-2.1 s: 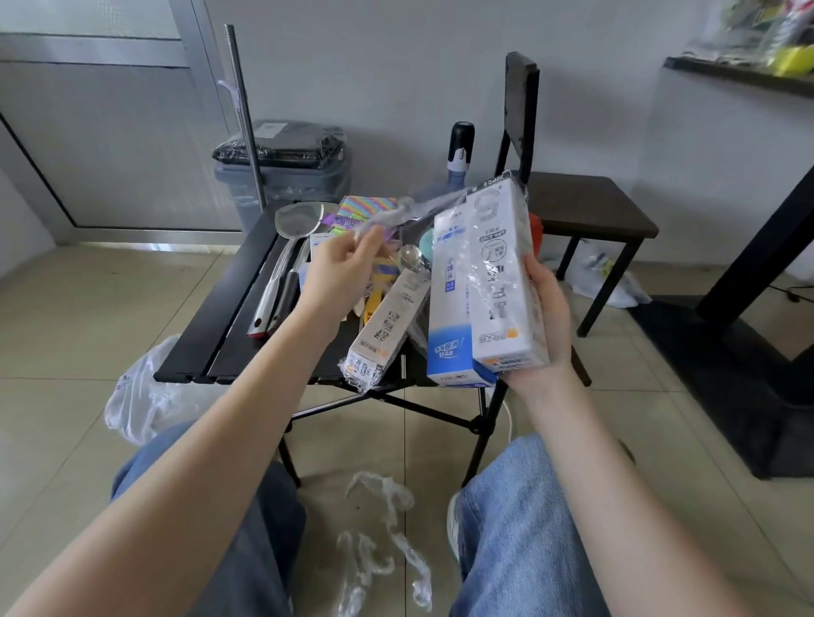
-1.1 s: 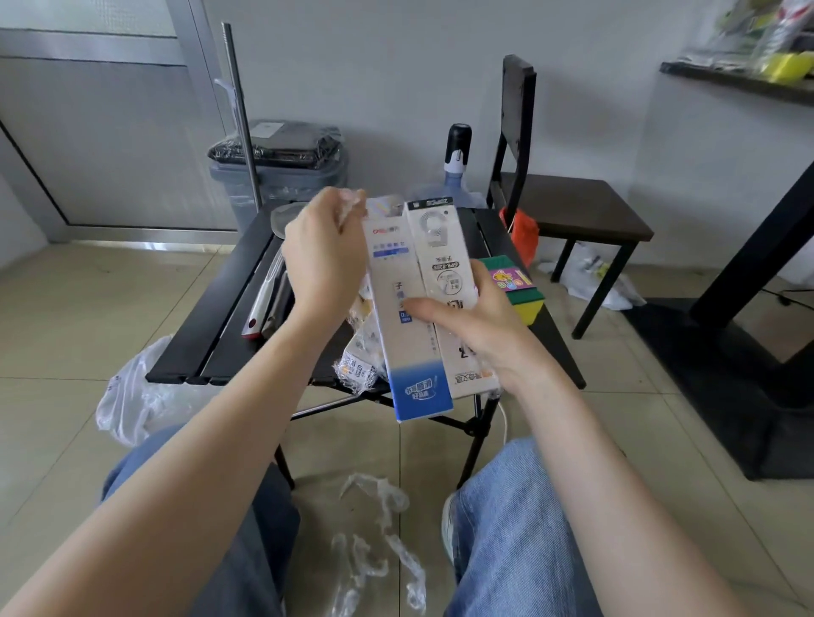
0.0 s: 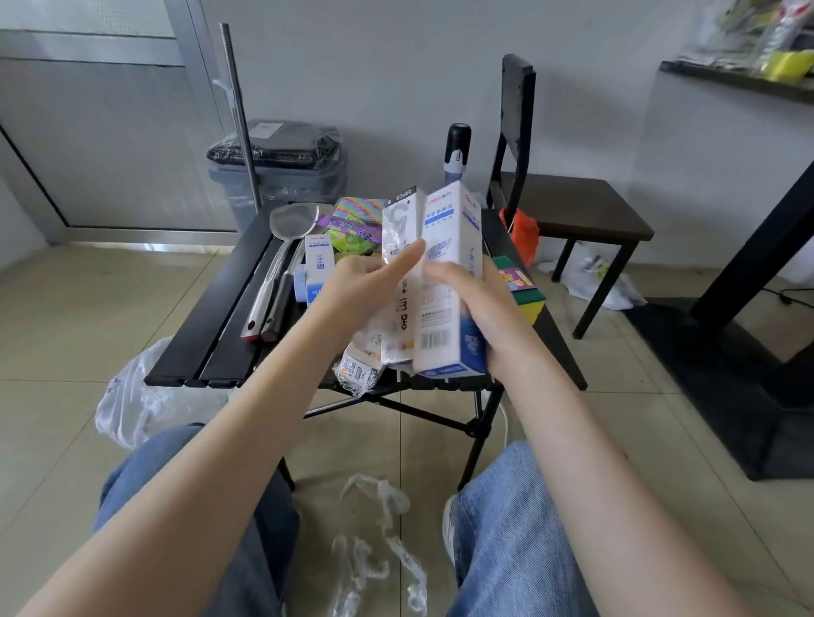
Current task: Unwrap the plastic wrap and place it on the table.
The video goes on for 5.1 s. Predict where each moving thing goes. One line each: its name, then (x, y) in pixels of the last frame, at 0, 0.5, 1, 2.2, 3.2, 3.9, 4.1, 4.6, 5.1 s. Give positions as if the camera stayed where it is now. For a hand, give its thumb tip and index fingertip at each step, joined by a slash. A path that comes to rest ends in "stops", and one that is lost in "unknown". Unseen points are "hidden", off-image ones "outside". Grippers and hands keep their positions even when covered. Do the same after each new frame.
blue and white carton: (450, 280) (433, 344) (446, 322) (476, 333) (462, 264) (470, 160) (448, 146) (445, 199) (455, 209)
white pen refill box: (402, 277) (405, 287) (426, 259) (428, 265) (415, 278) (434, 183) (434, 183) (452, 231) (456, 238)
clear plastic wrap: (389, 261) (383, 275) (356, 287) (364, 250) (373, 297) (377, 201) (377, 183) (386, 176) (394, 169)
left hand: (426, 239)/(410, 284) (371, 253)/(371, 282) (349, 265)/(365, 268) (365, 200)/(373, 213) (433, 236)/(432, 241) (375, 165)/(357, 197) (389, 180)/(381, 159) (422, 212)/(415, 174) (430, 209)/(424, 203)
right hand: (420, 267)/(436, 249) (396, 295)/(410, 273) (433, 270)/(442, 252) (450, 261)/(450, 260) (429, 192)/(433, 212) (441, 209)/(465, 162) (442, 199)/(467, 149) (458, 231)/(452, 207) (463, 232)/(464, 223)

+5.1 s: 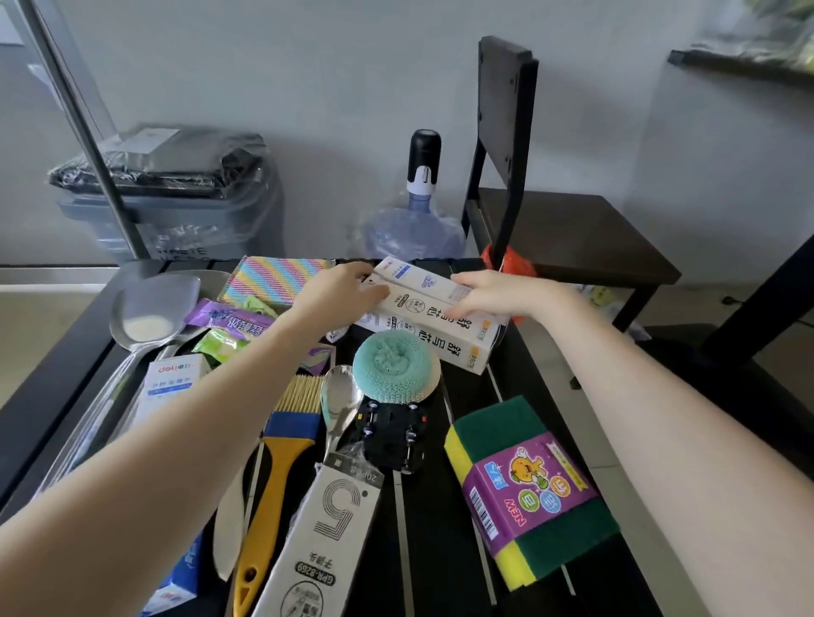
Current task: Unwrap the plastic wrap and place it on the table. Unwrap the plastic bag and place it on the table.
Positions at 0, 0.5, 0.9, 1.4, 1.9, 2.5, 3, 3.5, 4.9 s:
blue and white carton: (426, 281) (416, 305) stops
white pen refill box: (430, 321) (381, 348) stops
white pen refill box: (324, 547) (324, 547) (324, 547) (324, 547) (324, 547) (329, 534) (377, 485) (438, 443) (404, 470)
clear plastic wrap: (300, 255) (315, 244) outside hidden hidden hidden hidden hidden hidden
clear plastic wrap: (354, 468) (354, 468) (354, 468) (354, 468) (354, 468) outside (316, 558) (307, 521) (299, 564)
left hand: (386, 283)/(376, 266) (304, 229)/(336, 241) outside outside outside outside outside unknown
right hand: (441, 317)/(440, 294) (303, 286)/(303, 203) outside outside outside (297, 602)/(355, 543) outside/(382, 534) outside/(461, 513) outside/(383, 572)

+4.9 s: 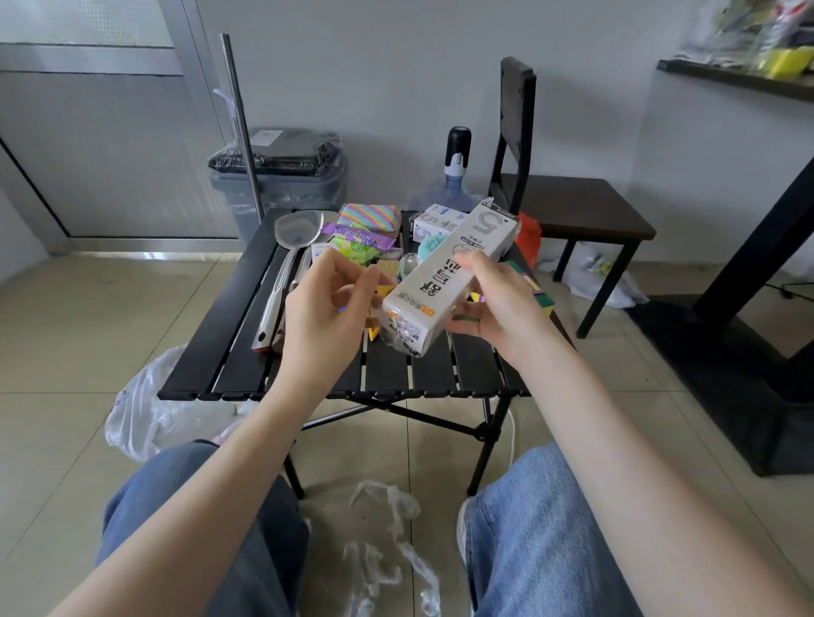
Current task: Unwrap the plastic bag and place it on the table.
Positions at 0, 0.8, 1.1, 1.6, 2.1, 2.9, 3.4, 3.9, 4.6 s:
white pen refill box: (449, 276) (459, 301) (462, 303) (456, 299) (453, 309) (450, 319) (440, 320) (436, 328) (442, 321)
clear plastic wrap: (396, 329) (431, 372) (417, 362) (427, 376) (429, 391) (406, 374) (405, 391) (392, 384) (402, 390)
left hand: (370, 268)/(364, 289) (422, 331)/(419, 322) (400, 305)/(401, 309) (429, 288)/(427, 299) (430, 322)/(421, 319) (399, 300)/(400, 305) (410, 290)/(410, 296) (401, 304)/(410, 297) (406, 291)/(412, 304)
right hand: (451, 258)/(447, 258) (457, 272)/(466, 267) (458, 273)/(461, 276) (455, 272)/(465, 261) (447, 282)/(453, 271) (447, 293)/(442, 301) (435, 297)/(444, 280) (429, 296)/(440, 295) (435, 304)/(450, 280)

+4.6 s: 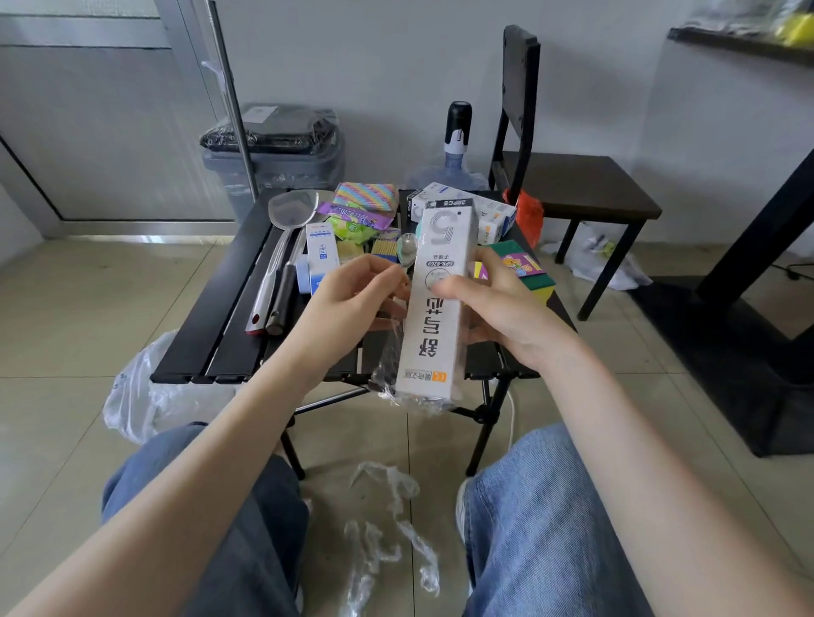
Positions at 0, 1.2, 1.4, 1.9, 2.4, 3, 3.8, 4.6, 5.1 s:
white pen refill box: (438, 300) (429, 311) (426, 316) (423, 312) (426, 325) (445, 319) (447, 316) (408, 314) (428, 294)
clear plastic wrap: (394, 371) (390, 371) (389, 377) (386, 361) (392, 381) (410, 370) (401, 345) (384, 357) (386, 305)
left hand: (400, 269)/(407, 284) (387, 255)/(396, 260) (411, 270)/(395, 272) (360, 252)/(363, 263) (396, 244)/(385, 262) (359, 224)/(358, 231) (356, 240)/(367, 245) (372, 247)/(379, 266) (347, 239)/(361, 262)
right hand: (431, 284)/(446, 258) (421, 294)/(427, 271) (416, 300)/(422, 271) (412, 293)/(415, 271) (412, 309)/(416, 281) (431, 294)/(406, 285) (427, 284)/(419, 290) (392, 283)/(397, 299) (428, 277)/(427, 265)

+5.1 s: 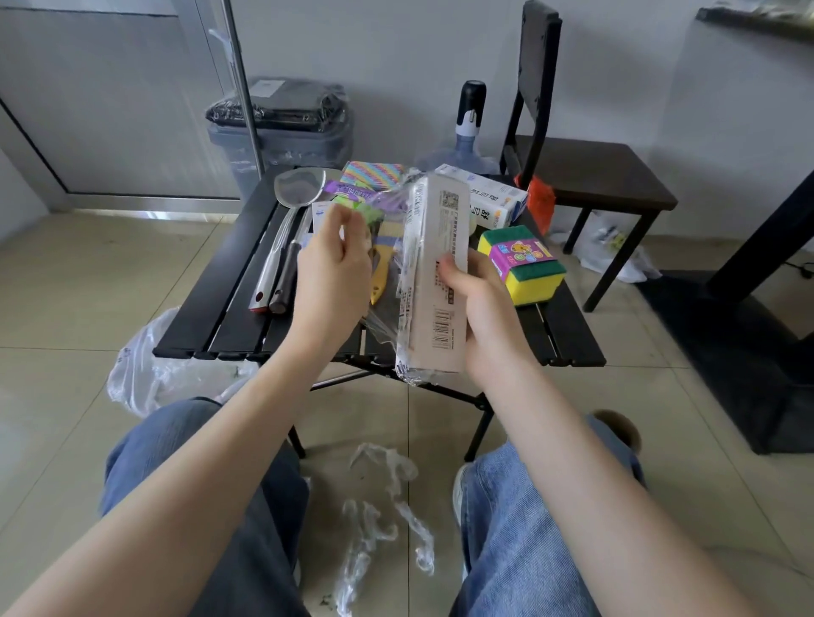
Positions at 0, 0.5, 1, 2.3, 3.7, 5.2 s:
white pen refill box: (435, 276) (459, 248) (499, 220) (425, 294) (438, 235) (468, 253)
clear plastic wrap: (392, 286) (403, 251) (435, 248) (384, 297) (404, 219) (412, 245)
left hand: (354, 216)/(368, 240) (383, 204)/(381, 246) (409, 248)/(416, 279) (351, 174)/(357, 196) (403, 232)/(401, 282) (376, 213)/(391, 246)
right hand: (436, 258)/(436, 246) (458, 233)/(465, 212) (499, 207)/(521, 192) (440, 275)/(425, 256) (407, 264)/(457, 221) (472, 239)/(448, 238)

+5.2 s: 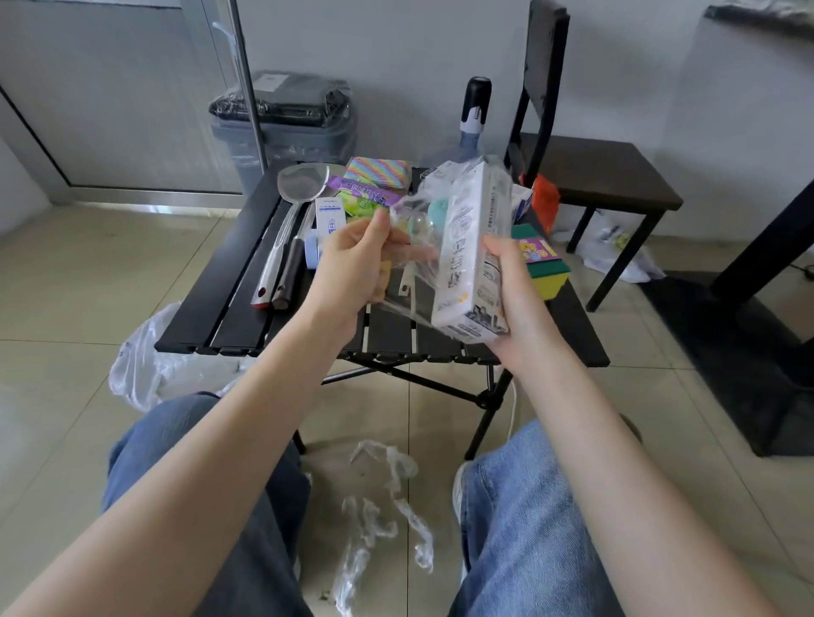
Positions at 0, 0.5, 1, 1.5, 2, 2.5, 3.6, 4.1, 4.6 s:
white pen refill box: (473, 251) (414, 305) (424, 298) (425, 313) (428, 320) (423, 329) (423, 309) (440, 310) (444, 293)
clear plastic wrap: (417, 242) (396, 260) (403, 276) (389, 304) (397, 292) (392, 332) (384, 303) (394, 292) (389, 282)
left hand: (381, 209)/(396, 243) (375, 222)/(393, 254) (379, 244)/(389, 270) (350, 297)/(356, 311) (377, 293)/(388, 276) (403, 261)/(390, 267) (373, 210)/(374, 230) (358, 204)/(367, 218) (338, 210)/(357, 226)
right hand: (478, 236)/(453, 235) (394, 269)/(408, 229) (417, 287)/(413, 291) (474, 285)/(455, 294) (462, 285)/(436, 284) (389, 299)/(417, 256) (391, 288)/(399, 221) (407, 289)/(395, 233) (448, 268)/(454, 227)

